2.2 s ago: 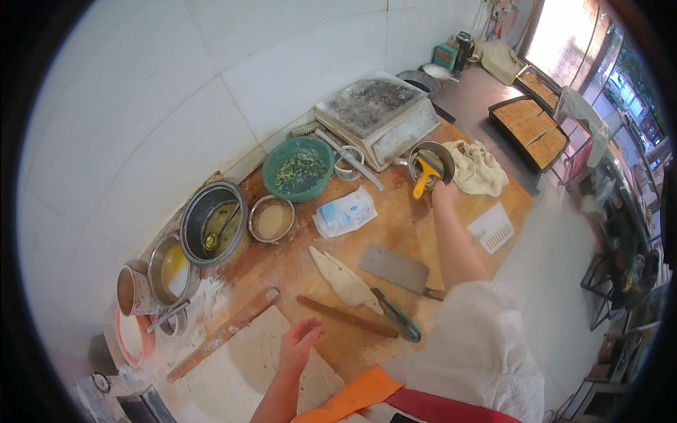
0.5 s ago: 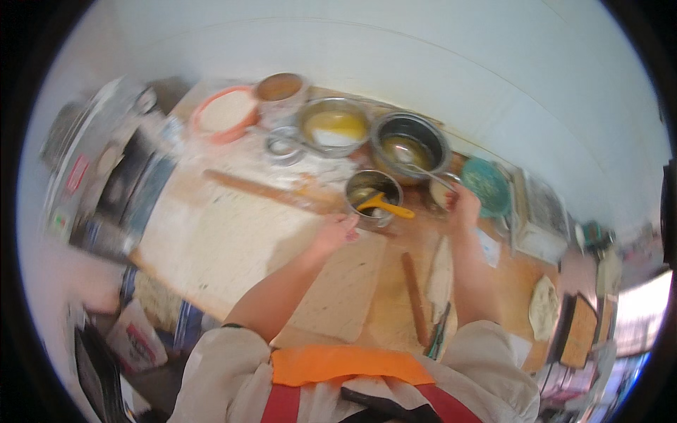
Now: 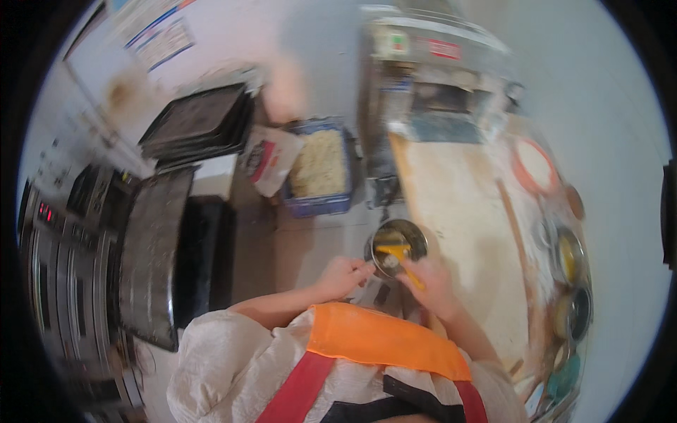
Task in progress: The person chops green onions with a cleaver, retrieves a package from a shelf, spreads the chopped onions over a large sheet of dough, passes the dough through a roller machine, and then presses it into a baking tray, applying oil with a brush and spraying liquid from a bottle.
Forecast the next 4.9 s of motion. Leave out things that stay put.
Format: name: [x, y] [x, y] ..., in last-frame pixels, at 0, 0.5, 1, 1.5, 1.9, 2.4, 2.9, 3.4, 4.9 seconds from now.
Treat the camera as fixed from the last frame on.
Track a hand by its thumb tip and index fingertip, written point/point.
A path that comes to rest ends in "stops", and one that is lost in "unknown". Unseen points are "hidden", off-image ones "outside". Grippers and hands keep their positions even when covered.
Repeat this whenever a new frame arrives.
small steel pot with handle: [399, 247] [170, 273] [169, 374] [165, 374] [178, 391] [170, 379] [181, 367] [257, 390] [535, 363]
yellow-handled oil brush: [402, 260] [159, 217] [157, 289] [131, 312] [113, 200] [124, 308] [114, 209] [254, 377] [542, 369]
large green onion dough sheet: [481, 270] [481, 270] [481, 270] [481, 270] [481, 270] [481, 270] [481, 270] [481, 270] [478, 286]
left hand: [372, 270]/[363, 281] [194, 309]/[208, 318] [207, 403]/[220, 399] [199, 403]/[212, 398] [212, 414]/[225, 408] [206, 406]/[218, 401] [223, 385]/[233, 375] [296, 373]/[299, 359] [462, 290]/[461, 296]
right hand: [409, 277]/[412, 261] [189, 182]/[190, 185] [159, 273]/[164, 273] [137, 305]/[139, 304] [142, 185]/[146, 181] [138, 332]/[139, 331] [154, 217]/[154, 216] [238, 360]/[234, 370] [443, 333]/[440, 327]

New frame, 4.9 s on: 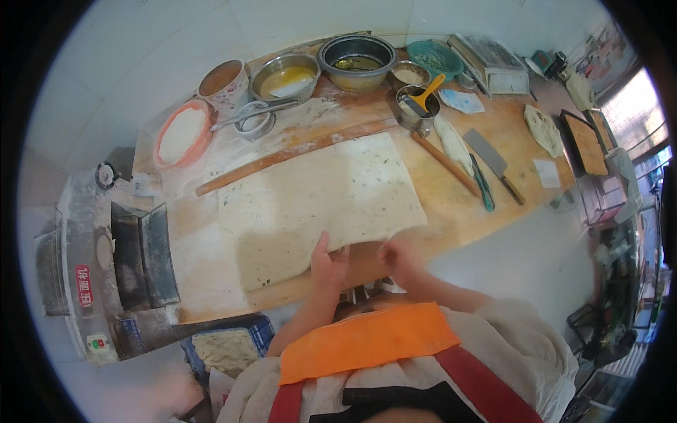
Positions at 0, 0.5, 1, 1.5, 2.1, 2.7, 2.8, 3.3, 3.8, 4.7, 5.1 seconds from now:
large green onion dough sheet: [319, 206] [315, 204] [400, 260] outside outside outside outside outside stops
left hand: [326, 234]/[333, 227] [361, 247]/[370, 236] [340, 214]/[349, 207] [454, 356]/[458, 354] outside outside outside outside outside outside outside
right hand: [378, 243]/[371, 247] [361, 203]/[354, 204] [440, 296]/[435, 291] outside outside outside outside outside outside outside outside

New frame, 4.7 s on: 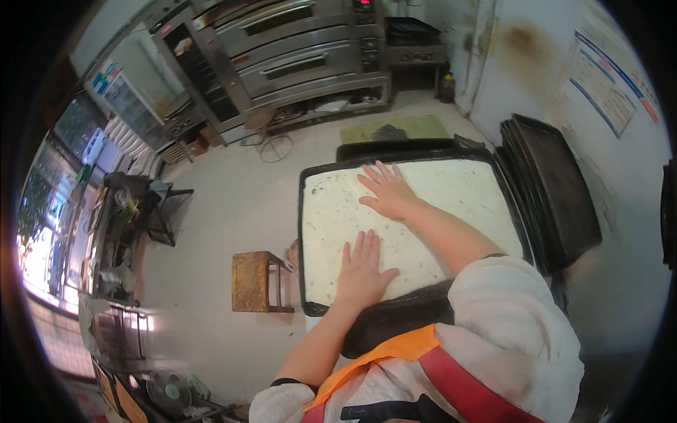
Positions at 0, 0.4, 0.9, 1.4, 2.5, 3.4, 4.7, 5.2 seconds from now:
short wooden rolling pin: outside outside outside outside outside [364, 256] [361, 202] [366, 197]
left hand: [397, 269]/[377, 236] [478, 284]/[483, 249] [474, 302]/[478, 260] [473, 295]/[485, 262] outside [339, 259]/[324, 231] [342, 183]/[324, 160] [353, 184]/[341, 164]
right hand: [355, 203]/[354, 178] [400, 192]/[400, 167] [452, 173]/[474, 161] [473, 233]/[483, 206] [443, 226]/[435, 212] [396, 248]/[404, 225] [379, 178]/[393, 154] [385, 195]/[388, 180]

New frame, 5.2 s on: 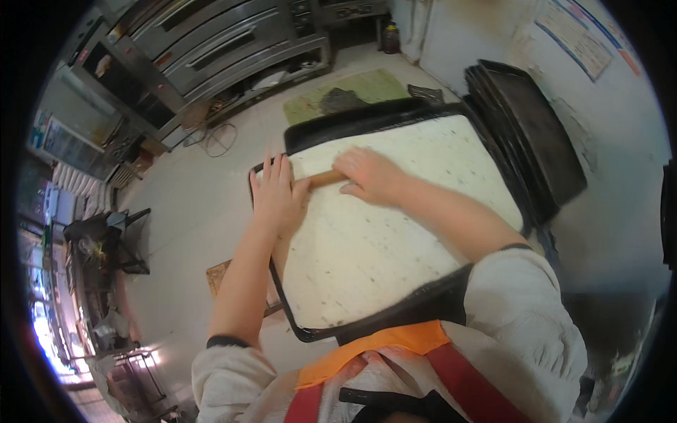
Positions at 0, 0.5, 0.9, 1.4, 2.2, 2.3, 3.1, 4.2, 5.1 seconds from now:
short wooden rolling pin: [323, 179] [405, 233] [424, 247] [434, 267] [414, 201] [421, 206] [401, 129] [384, 171] [228, 279]
left hand: [306, 179]/[285, 157] [408, 240]/[391, 203] [442, 270]/[430, 236] [466, 295]/[454, 254] [436, 216]/[412, 183] [435, 212]/[411, 179] [390, 124]/[379, 96] [361, 187]/[355, 168] [282, 306]/[270, 309]
right hand: [347, 184]/[347, 163] [437, 226]/[434, 188] [496, 234]/[489, 224] [499, 263]/[496, 226] [464, 188]/[467, 153] [462, 190]/[464, 155] [421, 119]/[419, 109] [414, 131]/[421, 112] [438, 148]/[451, 124]

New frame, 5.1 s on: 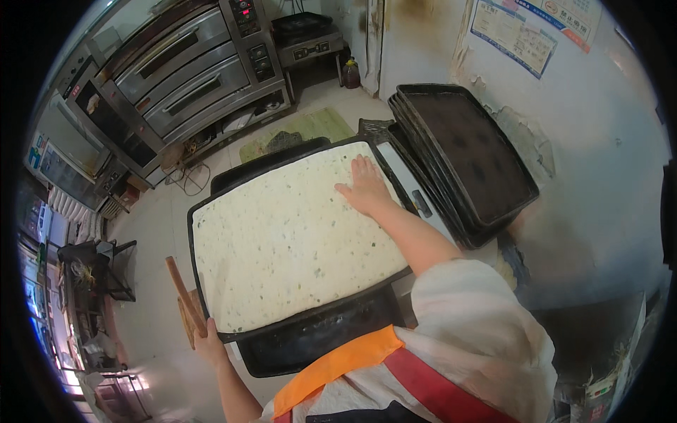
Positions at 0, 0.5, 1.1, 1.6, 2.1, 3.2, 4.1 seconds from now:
short wooden rolling pin: [187, 299] [179, 304] [177, 305] [190, 304] [196, 312] [189, 315] [191, 314]
left hand: [210, 317]/[205, 320] [207, 317]/[203, 318] [211, 314]/[213, 318] [222, 312]/[223, 312] [227, 319]/[227, 317] [214, 322]/[218, 318] [217, 327]/[218, 323]
right hand: [338, 184]/[357, 159] [359, 221]/[369, 187] [364, 262]/[354, 227] [243, 335]/[222, 305] [220, 289]/[206, 257] [354, 229]/[366, 194] [361, 209]/[371, 176]

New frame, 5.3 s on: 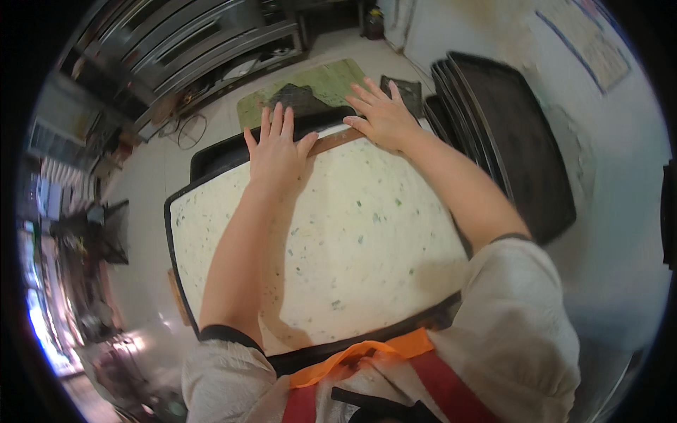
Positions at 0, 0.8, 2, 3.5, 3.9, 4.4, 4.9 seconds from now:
short wooden rolling pin: [333, 140] [380, 206] [240, 232] [263, 300] [281, 331] [184, 297] outside
left hand: [313, 140]/[289, 109] [359, 236]/[340, 205] [223, 244]/[197, 220] [224, 272]/[212, 245] [248, 344]/[234, 329] [214, 315]/[215, 308] outside
right hand: [350, 122]/[355, 93] [411, 210]/[412, 179] [273, 225]/[267, 198] [282, 272]/[276, 235] [369, 299]/[367, 258] [220, 321]/[201, 284] [196, 274]/[197, 260]

